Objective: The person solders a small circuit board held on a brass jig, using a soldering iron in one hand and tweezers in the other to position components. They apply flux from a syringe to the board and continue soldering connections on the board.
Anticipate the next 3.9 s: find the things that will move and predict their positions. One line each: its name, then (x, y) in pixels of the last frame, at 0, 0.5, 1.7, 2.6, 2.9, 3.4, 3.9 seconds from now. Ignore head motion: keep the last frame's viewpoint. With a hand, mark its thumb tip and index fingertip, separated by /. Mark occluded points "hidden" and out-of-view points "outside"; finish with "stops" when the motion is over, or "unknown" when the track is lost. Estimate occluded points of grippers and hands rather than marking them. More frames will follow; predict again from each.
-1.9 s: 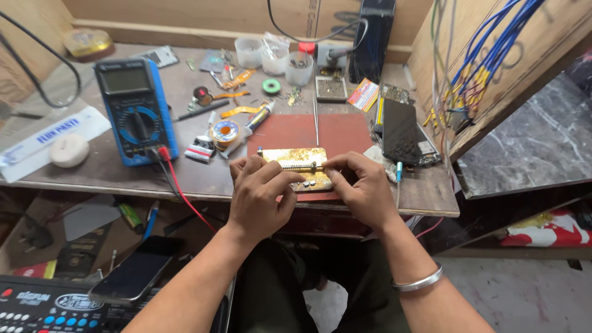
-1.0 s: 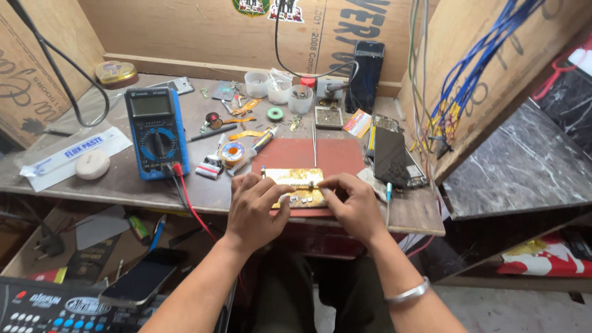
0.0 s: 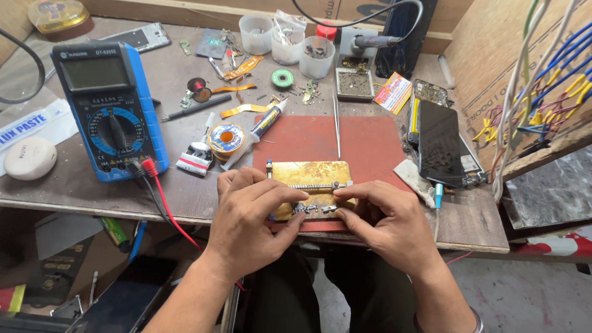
tiny silver charging connector: (328, 209) (328, 208) (329, 208) (327, 206) (334, 203) (345, 197) hidden
left hand: (301, 216)/(302, 200) (302, 214)/(303, 196) (301, 215)/(302, 197) (304, 213)/(305, 188) stops
right hand: (342, 216)/(340, 195) (342, 213)/(338, 195) (342, 211)/(338, 194) (333, 214)/(334, 184) (339, 206)/(341, 190) (349, 202)/(355, 187) (364, 198)/(378, 173)

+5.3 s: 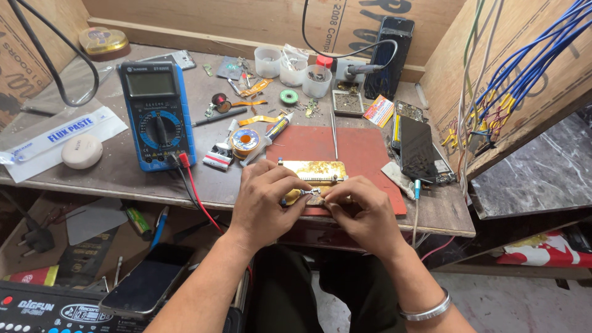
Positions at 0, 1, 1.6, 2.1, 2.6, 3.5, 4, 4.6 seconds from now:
blue-grey soldering iron: (364, 69) (364, 69) (364, 69) (364, 69) (365, 68) (391, 212) (380, 203) (378, 199)
left hand: (306, 200)/(305, 190) (315, 209)/(312, 204) (316, 207)/(311, 201) (312, 203)/(307, 200) (310, 203)/(307, 199) (312, 209)/(312, 204) stops
right hand: (330, 205)/(329, 197) (330, 206)/(329, 195) (326, 206)/(325, 193) (362, 185)/(364, 188) (352, 78)/(382, 60) (362, 213)/(369, 191) (363, 229)/(375, 215) (364, 223)/(370, 212)

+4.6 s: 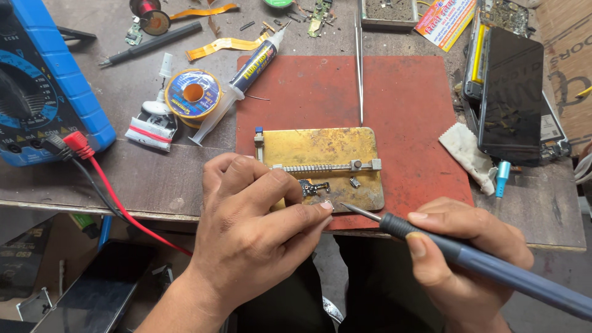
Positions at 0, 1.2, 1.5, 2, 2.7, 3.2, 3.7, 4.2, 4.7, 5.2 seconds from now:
blue-grey soldering iron: (476, 261) (479, 261) (474, 263) (475, 267) (474, 273) stops
right hand: (413, 235)/(424, 216) (393, 233)/(411, 213) (391, 235)/(407, 216) (389, 235)/(406, 215) (387, 237)/(405, 219) (387, 237)/(404, 219) (386, 236)/(403, 218) (386, 233)/(403, 216) stops

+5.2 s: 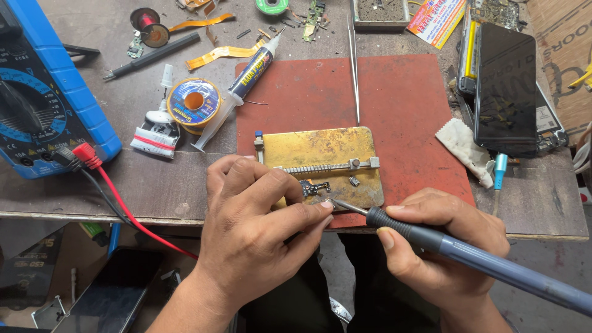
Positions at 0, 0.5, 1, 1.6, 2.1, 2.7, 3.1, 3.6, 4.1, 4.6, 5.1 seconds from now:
blue-grey soldering iron: (463, 253) (463, 254) (465, 255) (467, 257) (469, 258) (471, 258) (480, 258) (533, 264) (580, 82) outside outside
left hand: (324, 220)/(323, 212) (324, 221)/(325, 213) (324, 219)/(323, 213) (324, 220)/(323, 215) (324, 220)/(323, 214) (324, 220)/(323, 214) (323, 217)/(322, 212) (324, 211)/(326, 195) (321, 202)/(326, 193) (323, 202)/(321, 194) (325, 199)/(319, 192)
right hand: (383, 225)/(399, 206) (383, 227)/(399, 209) (384, 227)/(400, 209) (386, 228)/(402, 210) (389, 229)/(403, 211) (389, 230)/(404, 212) (395, 225)/(412, 209) (404, 201)/(416, 188) (471, 42)/(470, 32) outside outside

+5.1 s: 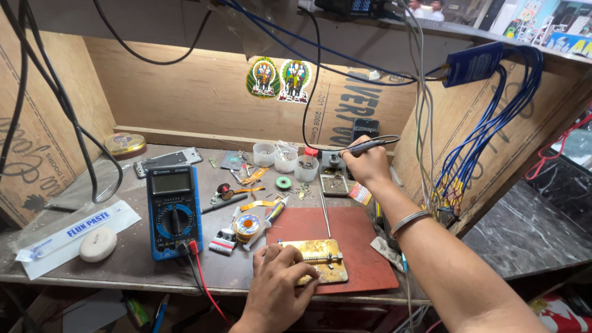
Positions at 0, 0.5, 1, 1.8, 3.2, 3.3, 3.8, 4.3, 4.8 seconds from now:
blue-grey soldering iron: (363, 147) (345, 161) stops
left hand: (316, 284)/(313, 279) (312, 275)/(309, 270) (309, 270)/(307, 268) (313, 273)/(311, 262) (304, 279)/(302, 269) stops
right hand: (343, 150)/(351, 151) (330, 172)/(346, 157) (326, 263)/(327, 253) (324, 271)/(322, 264) (317, 281)/(317, 271) (318, 280)/(317, 272) (320, 282)/(317, 272) (319, 279)/(319, 272) (320, 276)/(320, 271)

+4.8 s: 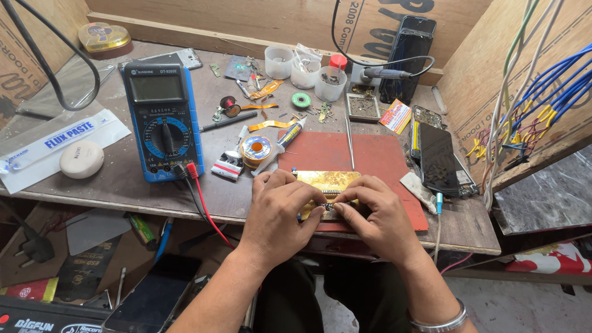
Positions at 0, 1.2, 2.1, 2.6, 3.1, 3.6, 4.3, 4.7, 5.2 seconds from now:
tiny silver charging connector: (329, 207) (331, 207) (335, 210) (327, 217) (328, 216) (329, 220) (328, 221) (328, 218) (327, 214)
left hand: (322, 212)/(318, 203) (325, 212)/(321, 203) (323, 212)/(321, 205) (319, 214)/(323, 205) (321, 222)/(323, 207) (321, 225)/(321, 213) (321, 226)/(323, 214) (318, 224)/(322, 212) (320, 213)/(320, 207)
right hand: (339, 208)/(340, 203) (340, 211)/(339, 202) (352, 203)/(347, 192) (352, 203)/(347, 194) (352, 208)/(349, 199) (336, 232)/(338, 217) (335, 232)/(338, 217) (352, 216)/(356, 211) (343, 151)/(355, 138)

